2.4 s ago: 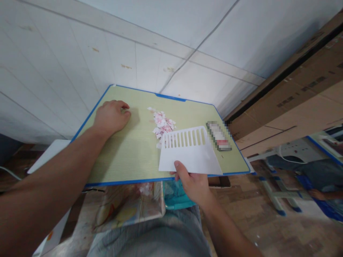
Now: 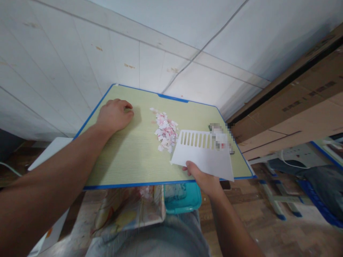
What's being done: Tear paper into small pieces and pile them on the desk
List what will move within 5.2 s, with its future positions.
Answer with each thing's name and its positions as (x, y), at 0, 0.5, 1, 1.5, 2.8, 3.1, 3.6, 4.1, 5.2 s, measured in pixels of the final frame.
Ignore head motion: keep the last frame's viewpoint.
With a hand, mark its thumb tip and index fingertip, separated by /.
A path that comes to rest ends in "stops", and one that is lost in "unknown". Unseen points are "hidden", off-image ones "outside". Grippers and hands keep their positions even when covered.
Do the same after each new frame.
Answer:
white slotted plastic scraper: (203, 153) (208, 155) (207, 156) (209, 154) (207, 145) (210, 146) (206, 146) (205, 147) (204, 149)
small white paper scrap: hidden (177, 169) (180, 180) hidden hidden hidden hidden hidden hidden
small white paper scrap: hidden hidden hidden hidden (174, 152) (174, 153) (175, 158) (175, 165) (176, 170)
left hand: (130, 111)/(130, 109) (134, 114)/(131, 108) (141, 117)/(138, 109) (141, 117)/(138, 111) (140, 116)/(137, 111) (140, 116)/(137, 112) (139, 116)/(137, 111) (138, 116)/(136, 111) (137, 114)/(134, 110)
right hand: (186, 162)/(187, 172) (193, 163)/(196, 176) (196, 169)/(199, 179) (196, 165)/(200, 178) (190, 150)/(190, 163) (193, 151)/(192, 162) (191, 154)/(192, 167) (191, 157)/(192, 166) (193, 161)/(194, 171)

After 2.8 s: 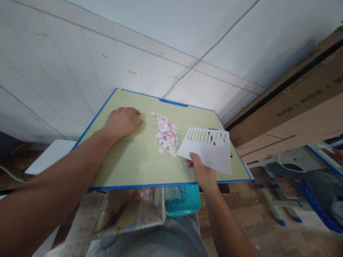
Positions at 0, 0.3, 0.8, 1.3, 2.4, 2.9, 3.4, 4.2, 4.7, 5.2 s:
white slotted plastic scraper: (206, 148) (209, 149) (205, 149) (204, 150) (204, 152) (203, 154) (199, 156) (200, 155) (204, 153) (200, 144)
small white paper scrap: (175, 155) (174, 156) (175, 161) (176, 167) (176, 172) (178, 179) (179, 181) (181, 184) hidden hidden
right hand: (190, 153)/(190, 165) (193, 154)/(192, 165) (191, 156)/(191, 169) (191, 159)/(192, 168) (192, 163)/(194, 173) (193, 165)/(194, 169) (192, 168)/(193, 166) (193, 168)/(194, 170) (194, 165)/(198, 173) (185, 152)/(186, 167)

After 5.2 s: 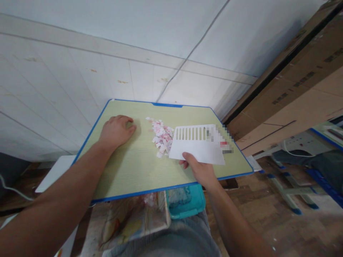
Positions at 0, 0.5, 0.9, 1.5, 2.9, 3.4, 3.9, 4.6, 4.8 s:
white slotted plastic scraper: (196, 143) (193, 149) (190, 154) (186, 153) (183, 160) (182, 160) (185, 157) (190, 146) (190, 147)
right hand: (182, 153)/(186, 168) (181, 160)/(183, 172) (177, 167)/(180, 179) (173, 165)/(175, 178) (169, 174)/(175, 186) (171, 176)/(176, 188) (173, 173)/(178, 182) (176, 155)/(178, 166) (176, 156)/(179, 168)

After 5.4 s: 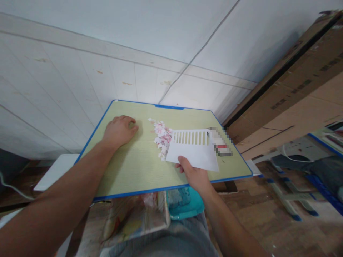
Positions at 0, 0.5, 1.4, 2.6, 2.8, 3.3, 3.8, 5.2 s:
white slotted plastic scraper: (192, 148) (189, 148) (189, 150) (186, 158) (192, 155) (197, 154) (196, 157) (185, 142)
small white paper scrap: (163, 158) (163, 160) (162, 167) (160, 182) (166, 179) (174, 182) (178, 186) hidden
right hand: (178, 157)/(179, 168) (177, 156)/(176, 169) (177, 159)/(177, 172) (175, 171)/(178, 184) (181, 169)/(183, 181) (187, 169)/(190, 176) (189, 171)/(191, 171) (172, 152)/(173, 165)

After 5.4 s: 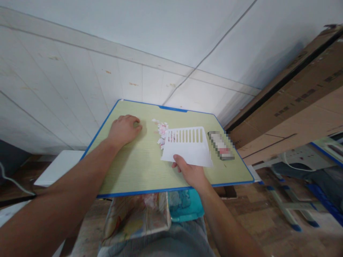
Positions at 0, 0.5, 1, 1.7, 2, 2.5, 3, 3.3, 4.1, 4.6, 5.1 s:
white slotted plastic scraper: (186, 146) (189, 153) (193, 154) (201, 160) (203, 159) (201, 161) (215, 155) (203, 152) (196, 155) (202, 157) (210, 155)
small white paper scrap: hidden hidden (166, 175) (178, 189) (179, 189) (181, 190) hidden hidden hidden hidden hidden
right hand: (174, 156)/(175, 168) (180, 167)/(184, 178) (182, 166)/(185, 179) (191, 174)/(196, 185) (192, 171)/(198, 182) (193, 175)/(197, 184) (201, 163)/(204, 175) (189, 158)/(189, 170) (183, 164)/(186, 177) (187, 163)/(190, 177) (194, 161)/(195, 174)

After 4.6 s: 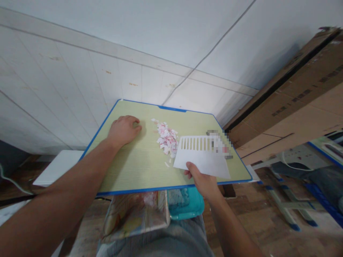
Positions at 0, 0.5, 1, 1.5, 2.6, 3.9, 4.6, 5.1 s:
white slotted plastic scraper: (201, 156) (208, 154) (202, 159) (192, 158) (199, 157) (200, 157) (201, 158) (198, 161)
narrow white paper strip: (167, 165) (167, 165) (167, 165) hidden hidden (174, 178) (179, 186) hidden
right hand: (186, 162)/(189, 176) (193, 160)/(194, 173) (187, 167)/(189, 180) (178, 168)/(180, 184) (186, 165)/(187, 181) (186, 167)/(189, 179) (188, 171)/(193, 180) (192, 175)/(194, 180)

